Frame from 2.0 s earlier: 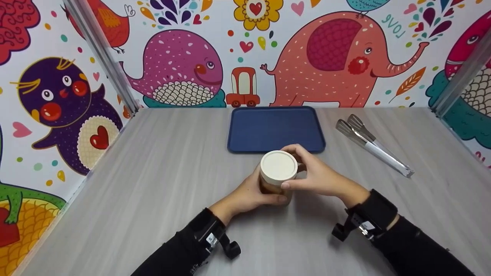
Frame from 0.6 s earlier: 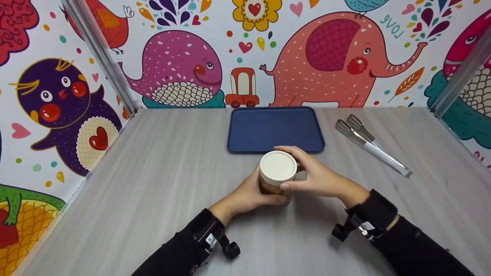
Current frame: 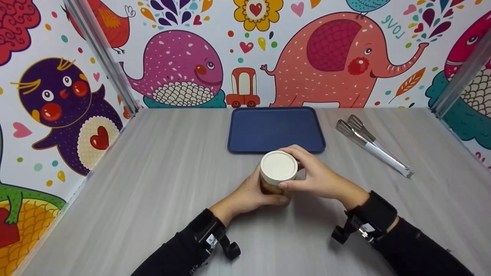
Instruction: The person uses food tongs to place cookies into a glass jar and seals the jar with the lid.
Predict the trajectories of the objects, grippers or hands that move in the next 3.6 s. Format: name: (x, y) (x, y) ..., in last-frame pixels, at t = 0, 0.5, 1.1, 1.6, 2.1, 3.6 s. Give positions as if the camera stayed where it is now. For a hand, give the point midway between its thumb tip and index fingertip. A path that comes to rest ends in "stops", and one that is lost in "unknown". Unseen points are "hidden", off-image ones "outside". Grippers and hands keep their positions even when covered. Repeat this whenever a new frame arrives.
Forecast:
glass jar with cookies: (276, 186) (275, 185) (275, 184) (276, 183) (255, 159) (197, 130)
cream round jar lid: (279, 166) (278, 166) (278, 165) (279, 165) (255, 141) (194, 113)
left hand: (282, 179) (281, 179) (280, 178) (283, 180) (257, 155) (198, 126)
right hand: (275, 172) (274, 171) (274, 171) (277, 169) (286, 155) unknown

